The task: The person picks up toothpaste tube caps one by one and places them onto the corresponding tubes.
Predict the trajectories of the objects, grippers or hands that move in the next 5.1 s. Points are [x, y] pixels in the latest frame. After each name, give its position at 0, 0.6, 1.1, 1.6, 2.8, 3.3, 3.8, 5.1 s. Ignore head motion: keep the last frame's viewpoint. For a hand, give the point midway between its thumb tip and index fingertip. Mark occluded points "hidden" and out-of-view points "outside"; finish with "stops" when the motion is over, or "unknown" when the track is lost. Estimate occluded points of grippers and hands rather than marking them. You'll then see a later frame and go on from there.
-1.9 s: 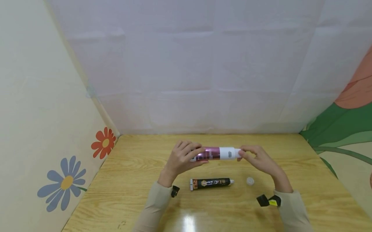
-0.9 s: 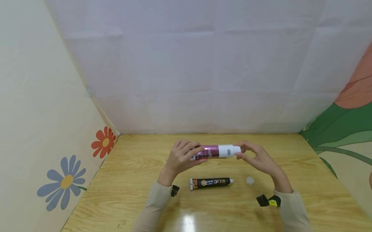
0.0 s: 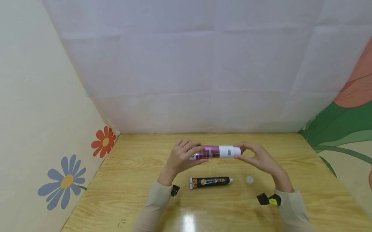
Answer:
pink and white toothpaste tube: [213, 151] [212, 152] [213, 154] [212, 156] [211, 166] stops
white cap of pink tube: [237, 151] [237, 151] [237, 153] [235, 156] [233, 165] stops
left hand: [199, 155] [199, 155] [198, 156] [196, 158] [195, 167] [194, 168] [195, 168] [201, 181]
right hand: [228, 154] [228, 154] [229, 155] [227, 158] [226, 166] [226, 168] [226, 168] [232, 167]

